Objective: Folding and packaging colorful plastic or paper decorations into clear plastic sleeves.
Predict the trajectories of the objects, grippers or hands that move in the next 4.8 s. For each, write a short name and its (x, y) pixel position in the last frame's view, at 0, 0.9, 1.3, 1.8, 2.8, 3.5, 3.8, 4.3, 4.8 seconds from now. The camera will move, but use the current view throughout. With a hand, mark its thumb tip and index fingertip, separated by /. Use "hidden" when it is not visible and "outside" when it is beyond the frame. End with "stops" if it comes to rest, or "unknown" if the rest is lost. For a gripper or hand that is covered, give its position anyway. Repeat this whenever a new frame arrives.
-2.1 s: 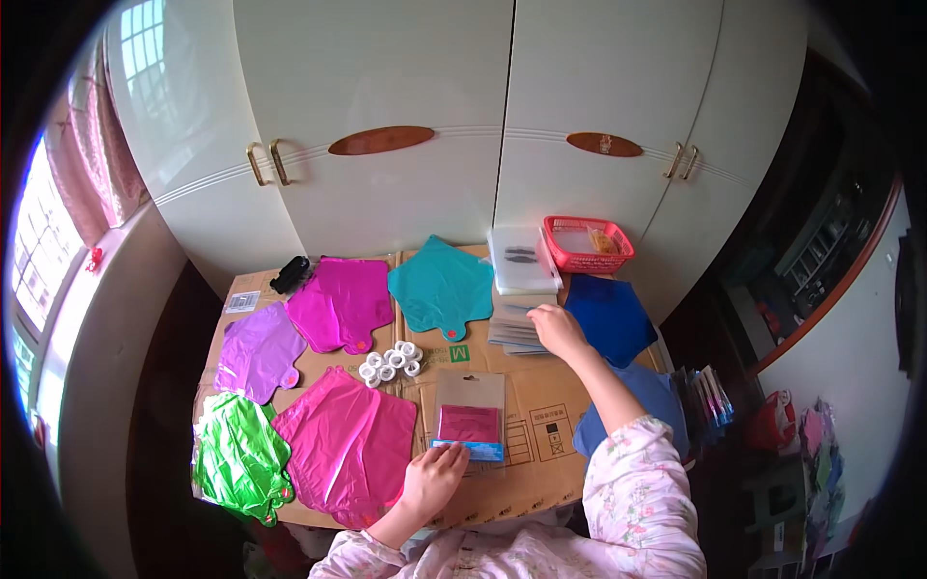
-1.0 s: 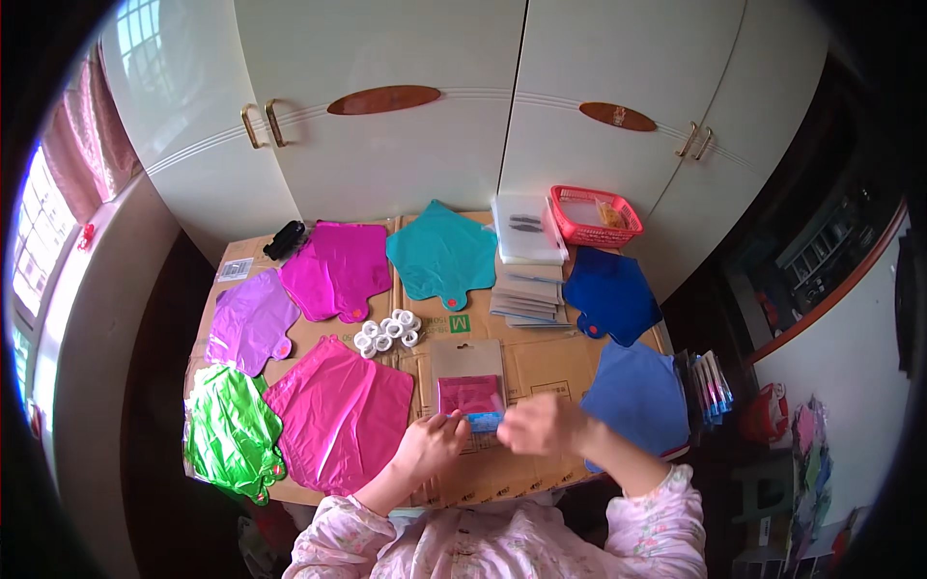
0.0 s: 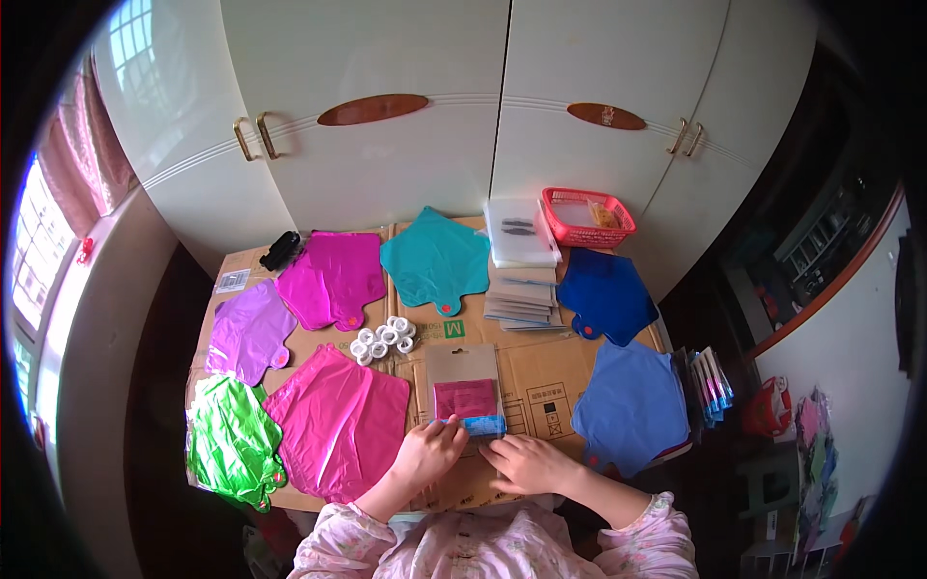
clear sleeve with card and folded pink balloons: (465, 389) (463, 388) (463, 390) (462, 392) (463, 392) (463, 392) (463, 390) (494, 388) (722, 368)
left hand: (454, 442)/(456, 430) (458, 449)/(463, 431) (494, 449)/(489, 446) (497, 446)/(493, 443) (427, 457)/(433, 443) (430, 428)/(422, 424) (444, 426)/(423, 413) (451, 431)/(460, 442) (450, 433)/(465, 437)
right hand: (496, 471)/(490, 450) (500, 429)/(496, 419) (512, 428)/(496, 418) (514, 435)/(495, 418) (501, 434)/(503, 429) (491, 425)/(497, 398) (492, 425)/(507, 385) (536, 428)/(525, 433) (740, 388)/(742, 389)

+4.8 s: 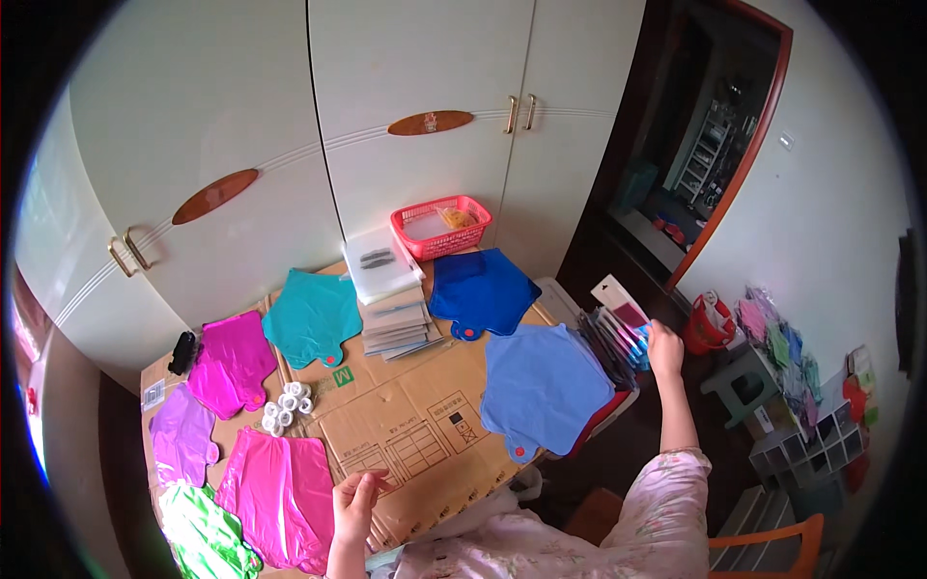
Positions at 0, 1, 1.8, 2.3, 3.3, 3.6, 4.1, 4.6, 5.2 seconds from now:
pink foil star balloon: (278, 496) (278, 496) (278, 496) (278, 496) (278, 493) (273, 492) (274, 491) (319, 374) (404, 436)
left hand: (369, 474)/(386, 473) outside outside outside outside (289, 552)/(288, 547) (304, 537)/(262, 506) (315, 542)/(266, 492) (328, 550)/(326, 546)
right hand: (651, 325)/(654, 325) (611, 329)/(617, 318) (346, 412)/(339, 400) (295, 539)/(278, 519) (291, 547)/(297, 537) (291, 547)/(296, 535) (285, 512)/(278, 509) (380, 337)/(350, 317) (429, 498)/(426, 494)

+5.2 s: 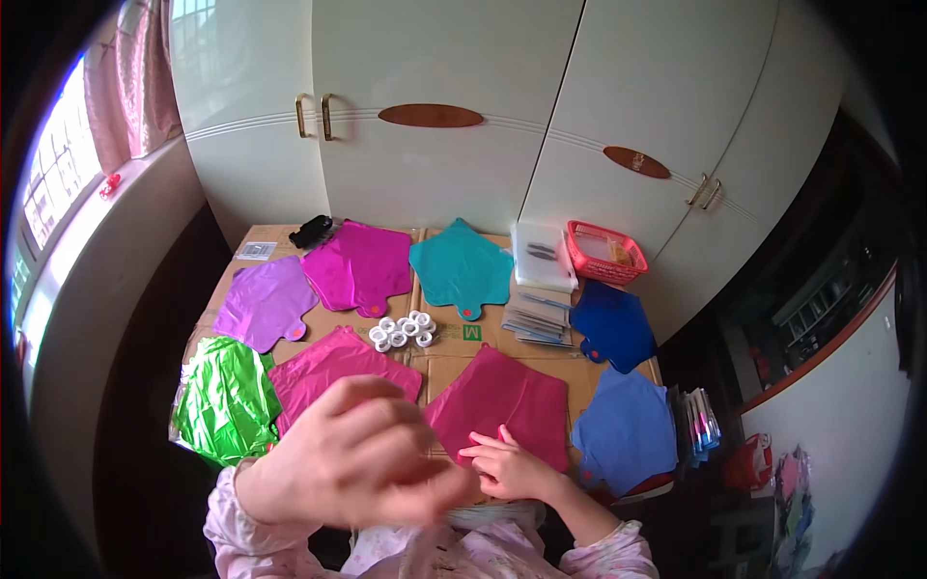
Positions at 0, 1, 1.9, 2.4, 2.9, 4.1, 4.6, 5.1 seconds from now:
light blue foil star balloon: (626, 427) (626, 427) (630, 423) (628, 422) (705, 422) (613, 323) (611, 321) (607, 316)
dark blue foil star balloon: (613, 324) (613, 324) (613, 324) (613, 324) (613, 324) hidden (559, 321) (572, 338)
left hand: (433, 474)/(460, 467) (466, 505)/(492, 503) (570, 445)/(585, 439) (567, 446)/(570, 439) (570, 443)/(578, 437) (533, 305)/(532, 298) (553, 319)/(561, 308) (564, 324)/(567, 316)
right hand: (484, 477)/(483, 472) (576, 444)/(586, 440) (594, 432)/(593, 434) (599, 430)/(597, 431) (761, 411)/(763, 405) (571, 322)/(571, 318) (567, 332)/(572, 329) (575, 320)/(579, 320)

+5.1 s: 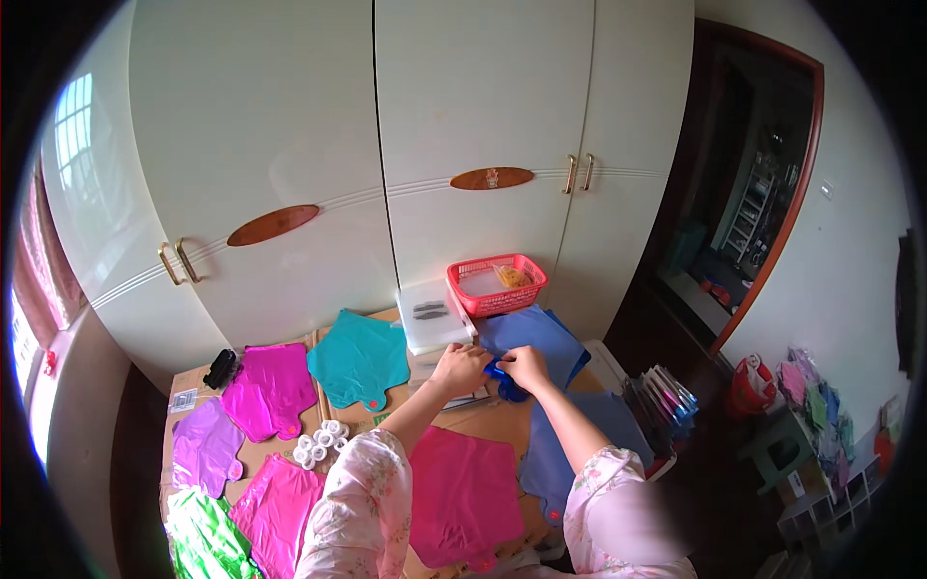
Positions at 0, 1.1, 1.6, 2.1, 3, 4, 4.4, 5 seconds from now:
light blue foil star balloon: (530, 345) hidden (414, 247) (365, 352) (367, 349) hidden hidden hidden
dark blue foil star balloon: (505, 378) (621, 291) (356, 237) (320, 346) (322, 343) (371, 275) (434, 206) (359, 196)
teal foil star balloon: (358, 358) (358, 358) (358, 358) (356, 371) (353, 395) (371, 336) (402, 288) (405, 244)
left hand: (485, 374)/(486, 364) (506, 388)/(514, 378) (399, 371)/(394, 352) (325, 410)/(325, 402) (338, 398)/(340, 391) (350, 404)/(358, 387) stops
right hand: (498, 363)/(503, 361) (650, 273)/(648, 274) (393, 304)/(392, 304) (357, 400)/(361, 400) (356, 389)/(359, 382) (414, 280)/(415, 279) (465, 211)/(468, 211) (401, 201)/(397, 197)

